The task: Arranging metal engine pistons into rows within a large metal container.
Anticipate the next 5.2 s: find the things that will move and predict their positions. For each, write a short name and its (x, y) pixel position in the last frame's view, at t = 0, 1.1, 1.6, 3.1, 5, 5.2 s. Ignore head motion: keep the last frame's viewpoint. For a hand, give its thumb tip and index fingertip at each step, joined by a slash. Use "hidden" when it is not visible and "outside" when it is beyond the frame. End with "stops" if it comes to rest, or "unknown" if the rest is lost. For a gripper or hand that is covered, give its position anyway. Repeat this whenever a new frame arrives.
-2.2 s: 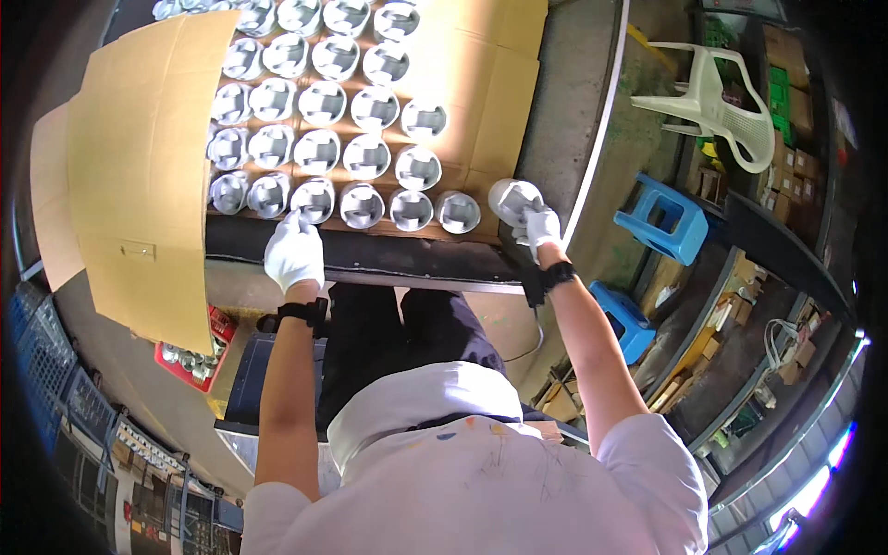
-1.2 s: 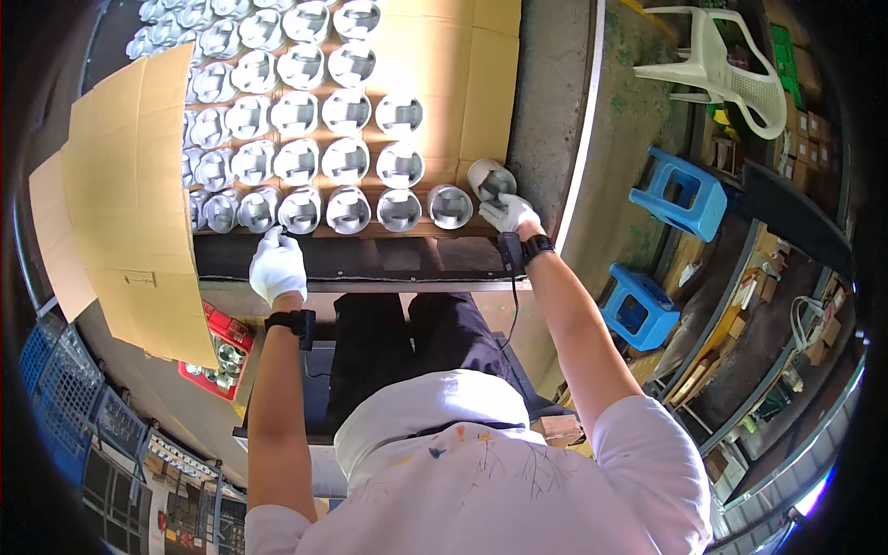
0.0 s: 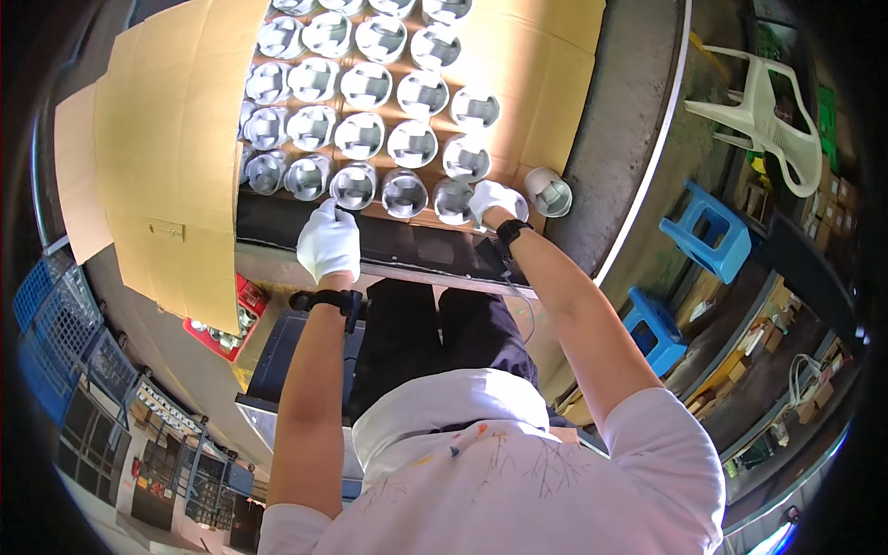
silver metal piston: (511, 207) (511, 207) (511, 207) (499, 205) (495, 201) (493, 200)
right hand: (474, 200)/(478, 200) (470, 221)/(471, 215) (422, 230)/(406, 201) (468, 200)/(477, 203) (493, 218)/(494, 204) (489, 215)/(492, 201)

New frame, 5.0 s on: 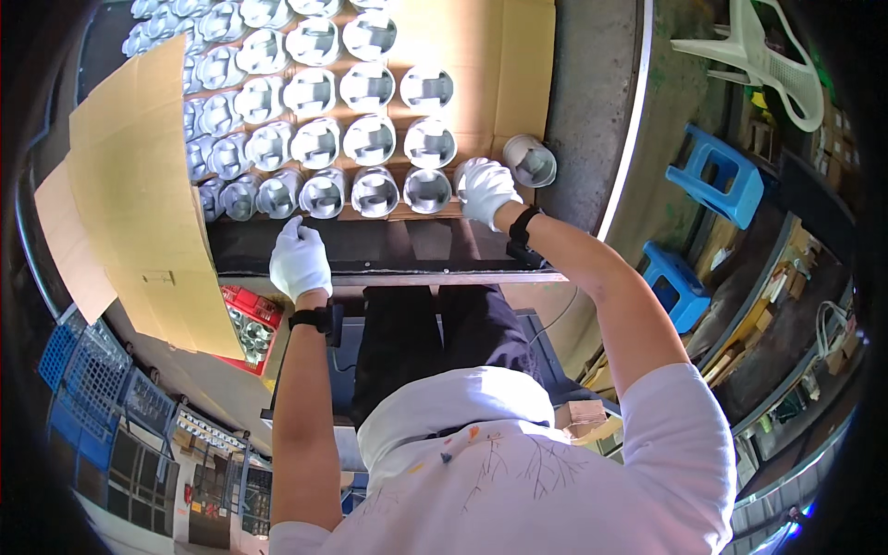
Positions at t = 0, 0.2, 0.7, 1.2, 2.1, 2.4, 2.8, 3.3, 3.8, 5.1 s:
silver metal piston: (530, 161) (530, 161) (530, 161) (528, 158) (515, 185) stops
right hand: (476, 198)/(475, 184) (472, 196)/(473, 181) (472, 193)/(476, 170) (543, 152)/(546, 152) (518, 174)/(522, 173) (522, 185)/(524, 170) (523, 179)/(526, 153) (522, 177)/(525, 169) (517, 185)/(517, 181) (522, 173)/(524, 171)

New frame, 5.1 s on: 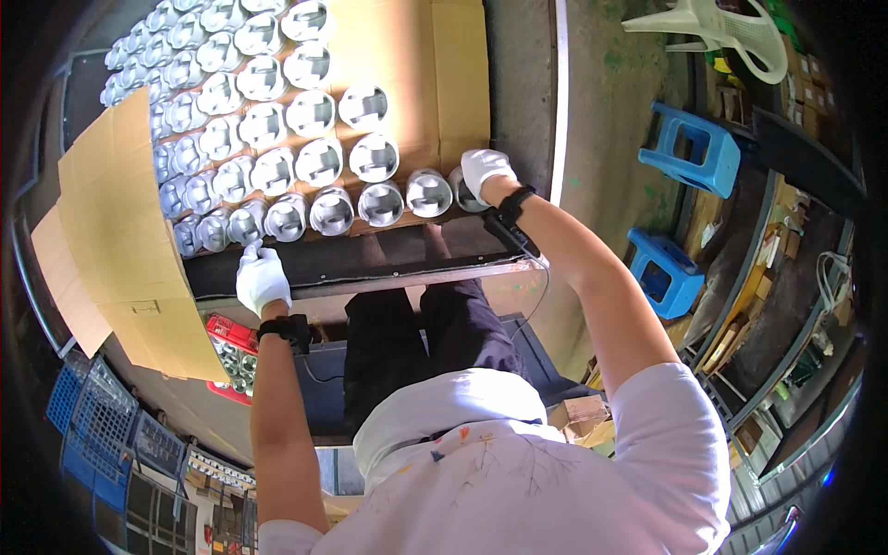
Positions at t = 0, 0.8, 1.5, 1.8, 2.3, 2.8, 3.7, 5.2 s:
flattened cardboard sheet with slot: (119, 240) (119, 240) (119, 240) (119, 240) (119, 240) (135, 250) (174, 132) (126, 101)
creased cardboard sheet: (58, 280) (58, 280) (58, 280) (58, 280) (58, 280) (58, 280) (58, 280) (58, 299)
left hand: (263, 247)/(259, 241) (267, 237)/(266, 244) (271, 297)/(263, 287) (290, 377)/(285, 369) (378, 415)/(371, 410) (313, 432)/(306, 425) (199, 277)/(222, 249) (95, 366)/(88, 356)
right hand: (473, 173)/(476, 171) (530, 279)/(529, 268) (490, 304)/(497, 294) (417, 285)/(413, 266) (270, 239)/(273, 228) (183, 199)/(201, 199) (395, 13)/(388, 4) (722, 120)/(670, 55)

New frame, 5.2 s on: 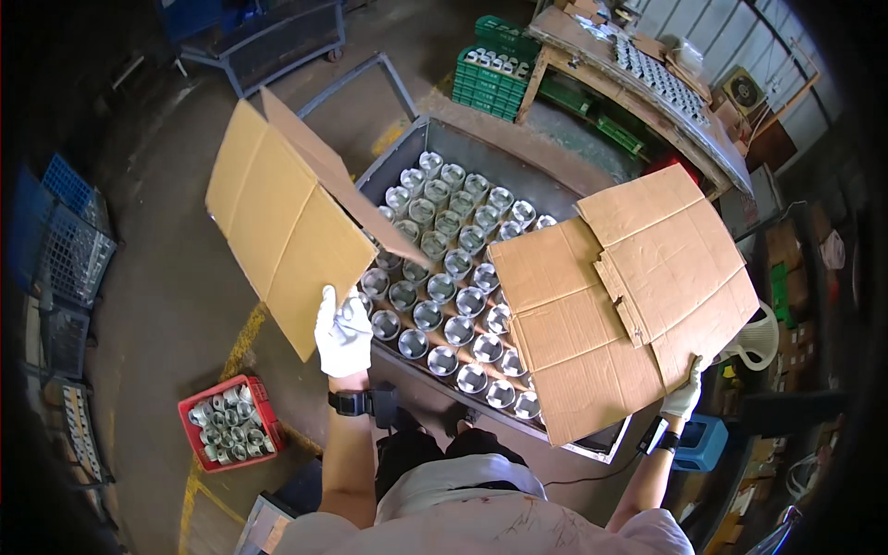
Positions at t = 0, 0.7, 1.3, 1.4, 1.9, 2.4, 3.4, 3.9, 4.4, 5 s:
flattened cardboard sheet with slot: (624, 298) (669, 337) (665, 360) (666, 368) (650, 371) (645, 361) (454, 292) (347, 288) (350, 309) (350, 309)
creased cardboard sheet: (302, 215) (429, 171) (443, 225) (446, 238) (418, 252) (402, 251) (439, 241) (461, 235) stops
left hand: (329, 296)/(332, 284) (427, 243)/(434, 232) (465, 299)/(470, 293) (458, 309)/(464, 304) (440, 322)/(444, 315) (432, 328)/(439, 332) (313, 462)/(320, 455) (329, 533)/(330, 524) outside outside
right hand: (701, 361)/(691, 349) (715, 401)/(708, 392) (718, 425)/(715, 417) (720, 430)/(717, 421) (719, 419)/(714, 412) (716, 411)/(709, 403) (595, 272)/(581, 261) (439, 262)/(431, 268) (452, 296)/(448, 285) (277, 404)/(272, 382)

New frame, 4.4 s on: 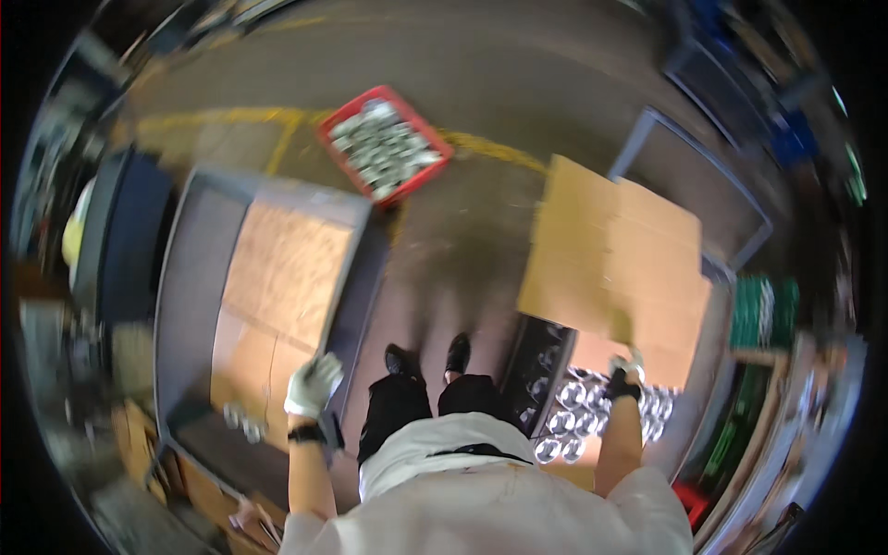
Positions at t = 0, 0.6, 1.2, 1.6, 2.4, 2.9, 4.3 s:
silver metal piston: (254, 429) (254, 429) (254, 429) (254, 429) (267, 414) (276, 416) (451, 447)
silver metal piston: (233, 415) (233, 415) (233, 415) (233, 415) (233, 415) (243, 409) (444, 458)
left hand: (312, 358)/(326, 351) (299, 420)/(300, 416) (303, 463)/(304, 462) (303, 462)/(305, 463) (304, 463)/(302, 463) (309, 467)/(308, 466) (290, 422)/(289, 412)
right hand: (624, 355)/(630, 349) (534, 216)/(546, 204) (177, 288)/(177, 277) (218, 373)/(218, 366) (270, 411)/(266, 406) (269, 402)/(272, 404) (468, 437)/(458, 431)

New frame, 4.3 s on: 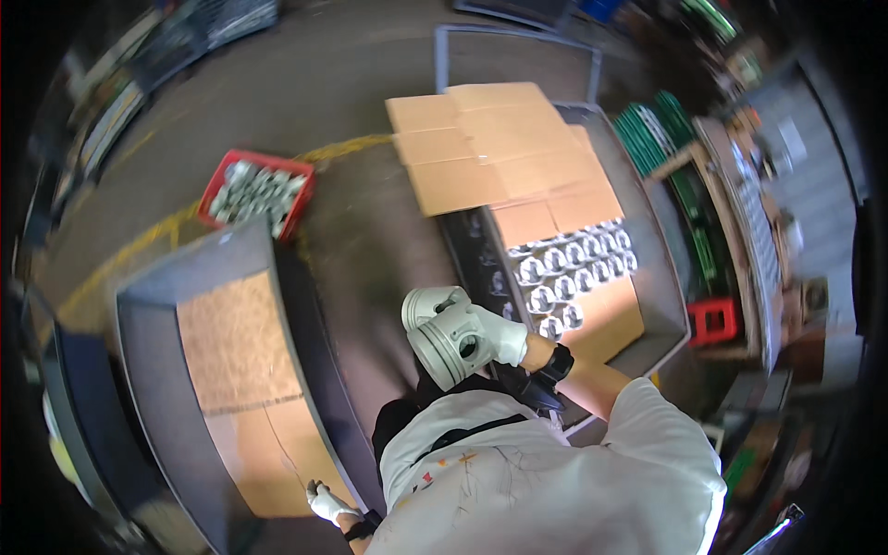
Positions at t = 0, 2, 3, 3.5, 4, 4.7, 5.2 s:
silver metal piston: (447, 347) (587, 315) (589, 307) (589, 307) (589, 307) (589, 307) hidden
silver metal piston: (430, 307) (607, 305) (607, 301) (607, 299) (606, 301) (612, 293) hidden
left hand: (320, 483)/(313, 475) (496, 270)/(499, 269) (494, 269)/(497, 268) (494, 267)/(497, 267) (496, 267)/(498, 265) (512, 264)/(517, 261) (349, 346)/(337, 328)
right hand: (452, 326)/(440, 328) (601, 307)/(594, 309) (601, 306)/(589, 314) (598, 302)/(587, 310) (599, 300)/(584, 310) (586, 327)/(587, 328) (505, 289)/(504, 284)

